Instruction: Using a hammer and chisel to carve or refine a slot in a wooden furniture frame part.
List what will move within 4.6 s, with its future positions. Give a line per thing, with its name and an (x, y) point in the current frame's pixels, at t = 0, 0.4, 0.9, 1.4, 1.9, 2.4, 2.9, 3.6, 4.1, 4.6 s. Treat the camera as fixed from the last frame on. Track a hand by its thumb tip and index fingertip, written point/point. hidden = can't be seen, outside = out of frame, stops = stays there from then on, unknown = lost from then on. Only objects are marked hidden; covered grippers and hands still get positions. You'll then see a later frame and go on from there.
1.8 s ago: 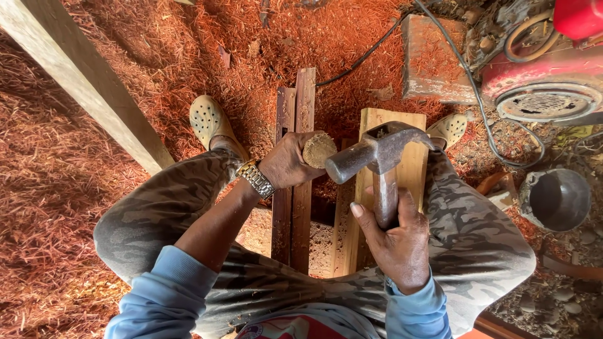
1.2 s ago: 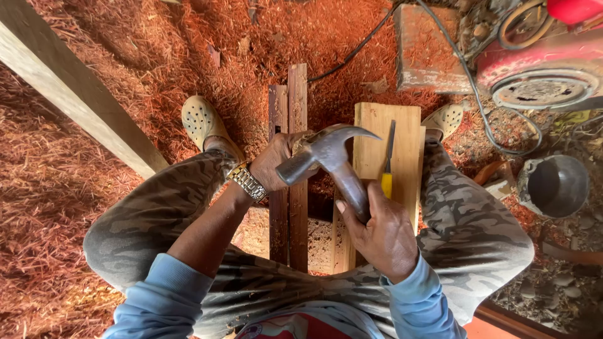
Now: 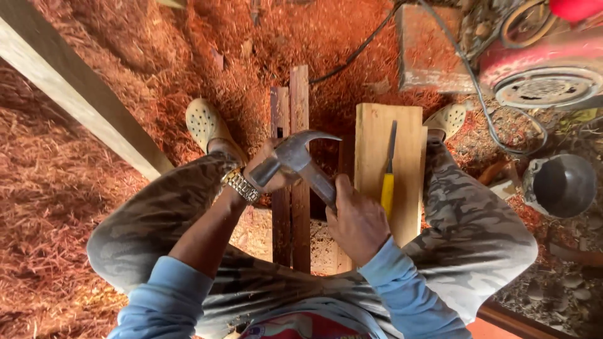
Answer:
claw hammer: (304, 166) (295, 177) (309, 172) (291, 182) (299, 170) (323, 182) (301, 172) (367, 160) (371, 161) (322, 157)
wide chisel with wooden handle: hidden hidden (284, 145) (285, 149) (286, 152) (286, 155) (296, 148) (314, 136) (299, 135) (294, 131)
left hand: (299, 173)/(307, 151) (288, 146)/(296, 149) (285, 156)/(287, 168) (292, 182)/(300, 161) (293, 178)/(299, 161) (296, 176)/(297, 171) (293, 164)/(295, 156) (325, 157)/(327, 135) (320, 152)/(316, 139) (312, 154)/(312, 144)
right hand: (330, 207)/(339, 181) (329, 216)/(337, 189) (322, 214)/(332, 188) (323, 219)/(330, 191) (321, 212)/(330, 184) (323, 204)/(334, 187) (323, 207)/(332, 190) (349, 199)/(366, 192) (352, 197)/(369, 186) (332, 194)/(345, 177)

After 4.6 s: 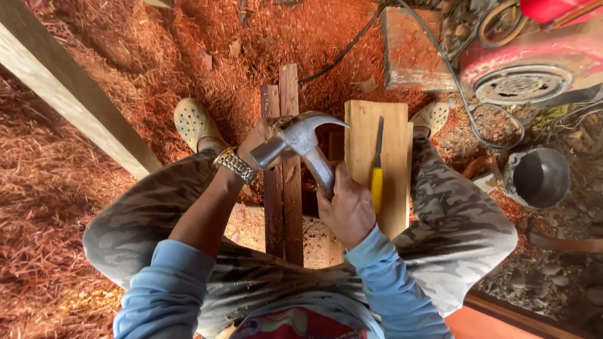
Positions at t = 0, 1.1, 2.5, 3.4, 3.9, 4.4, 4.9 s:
claw hammer: (309, 151) (301, 158) (348, 174) (330, 173) (256, 157) (266, 163) (287, 151)
wide chisel with wooden handle: (282, 126) (274, 142) (250, 150) (251, 152) (263, 156) (276, 161) (280, 151)
left hand: (300, 149)/(299, 139) (282, 153)/(284, 144) (276, 162)/(266, 144) (279, 160)/(267, 151) (282, 160)/(275, 137) (295, 158)/(291, 149) (297, 158)/(296, 137)
right hand: (320, 187)/(332, 171) (300, 185)/(309, 173) (319, 208)/(332, 196) (311, 208)/(325, 196) (286, 191)/(297, 171) (314, 198)/(313, 167) (319, 198)/(319, 169)

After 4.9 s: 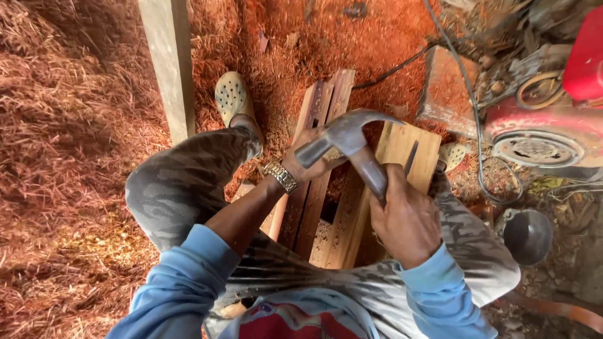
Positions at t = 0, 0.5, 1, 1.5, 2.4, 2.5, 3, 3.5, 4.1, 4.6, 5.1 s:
claw hammer: (356, 150) (343, 158) (381, 145) (357, 147) (380, 173) (339, 163) (337, 168) (385, 187) (429, 190) (406, 176) (356, 150)
wide chisel with wooden handle: (333, 153) (327, 162) (347, 148) (329, 148) (330, 148) (322, 144) (320, 132) (326, 134) (310, 118) (335, 131) (334, 144)
left hand: (348, 162)/(350, 144) (349, 163)/(348, 152) (348, 148)/(353, 139) (342, 159)/(342, 144) (340, 163)/(345, 144) (335, 168)/(341, 151) (330, 148)/(334, 134) (349, 149)/(337, 131) (337, 131)/(325, 110) (351, 149)/(347, 125) (350, 152)/(346, 135)
right hand: (372, 198)/(383, 172) (373, 200)/(383, 173) (371, 197)/(388, 178) (372, 189)/(385, 175) (368, 190)/(384, 181) (354, 199)/(367, 185) (344, 204)/(360, 193) (361, 218)/(376, 216) (392, 219)/(410, 213) (376, 214)/(397, 208) (361, 188)/(380, 176)

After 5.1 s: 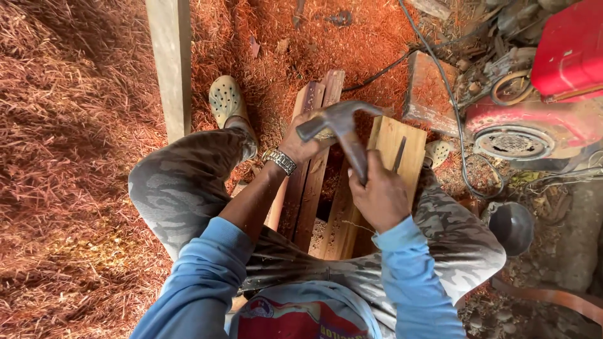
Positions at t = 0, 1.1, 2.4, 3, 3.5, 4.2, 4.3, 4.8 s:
claw hammer: (346, 133) (372, 124) (394, 151) (393, 149) (387, 146) (379, 138) (376, 132) (351, 121)
wide chisel with wooden handle: (324, 132) hidden (301, 99) (318, 99) (323, 101) (323, 103) (324, 106) (319, 100)
left hand: (340, 139)/(336, 123) (325, 109)/(327, 104) (329, 114)/(322, 102) (335, 104)/(330, 91) (345, 115)/(335, 102) (344, 118)/(335, 101) (340, 120)/(331, 96) (325, 99)/(331, 94)
right hand: (353, 169)/(370, 157) (362, 166)/(376, 155) (364, 183)/(378, 178) (368, 178)/(385, 171) (365, 174)/(385, 170) (360, 166)/(381, 160) (360, 161)/(381, 152) (360, 156)/(375, 140)

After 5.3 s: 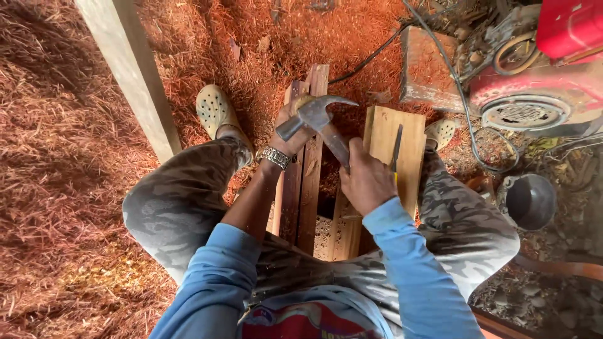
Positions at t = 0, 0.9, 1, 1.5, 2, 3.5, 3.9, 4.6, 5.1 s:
claw hammer: (323, 127) (320, 129) (365, 118) (364, 145) (349, 152) (355, 150) (340, 135) (329, 137) (334, 137)
wide chisel with wooden handle: (301, 105) (303, 134) (305, 132) (317, 119) (299, 126) (315, 123) (307, 115) (298, 117) (302, 120)
left hand: (302, 103)/(311, 98) (321, 126)/(316, 118) (328, 124)/(322, 114) (325, 129)/(320, 110) (313, 150)/(312, 127) (325, 142)/(315, 105) (328, 136)/(323, 120) (320, 136)/(316, 116) (317, 136)/(318, 124)
right hand: (348, 164)/(357, 149) (344, 168)/(355, 151) (351, 160)/(366, 151) (345, 167)/(360, 158) (338, 192)/(354, 184) (346, 183)/(367, 174) (350, 175)/(363, 160) (344, 173)/(357, 159) (338, 167)/(350, 150)

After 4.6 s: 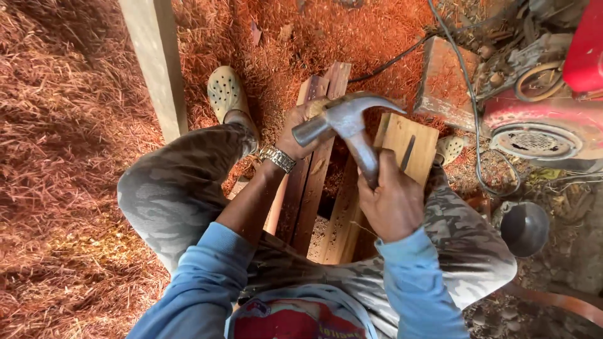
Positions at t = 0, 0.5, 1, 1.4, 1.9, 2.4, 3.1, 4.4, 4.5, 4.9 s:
claw hammer: (352, 133) (357, 133) (337, 136) (340, 134) (404, 175) (424, 192) (472, 221) (408, 208) (406, 206) (389, 197)
wide chisel with wooden handle: (318, 109) (320, 113) (315, 137) (314, 135) (314, 137) (367, 179) (395, 173) stops
narrow chisel with yellow handle: (406, 156) (406, 156) (406, 156) (406, 156) (406, 156) (406, 156) (406, 156) (297, 113) (298, 109) (303, 144)
left hand: (339, 131)/(337, 110) (334, 131)/(336, 119) (321, 127)/(326, 126) (332, 139)/(332, 120) (336, 139)/(327, 124) (370, 214)/(389, 214) (401, 227)/(426, 211) (325, 114)/(309, 120) (326, 114)/(309, 119) (327, 150)/(307, 149)
right hand: (362, 171)/(379, 159) (357, 164)/(372, 149) (352, 173)/(363, 156) (349, 173)/(361, 161) (382, 198)/(400, 198) (392, 201)/(414, 200) (434, 223)/(442, 230) (377, 238)/(382, 232) (376, 235)/(381, 230) (363, 226)/(370, 220)

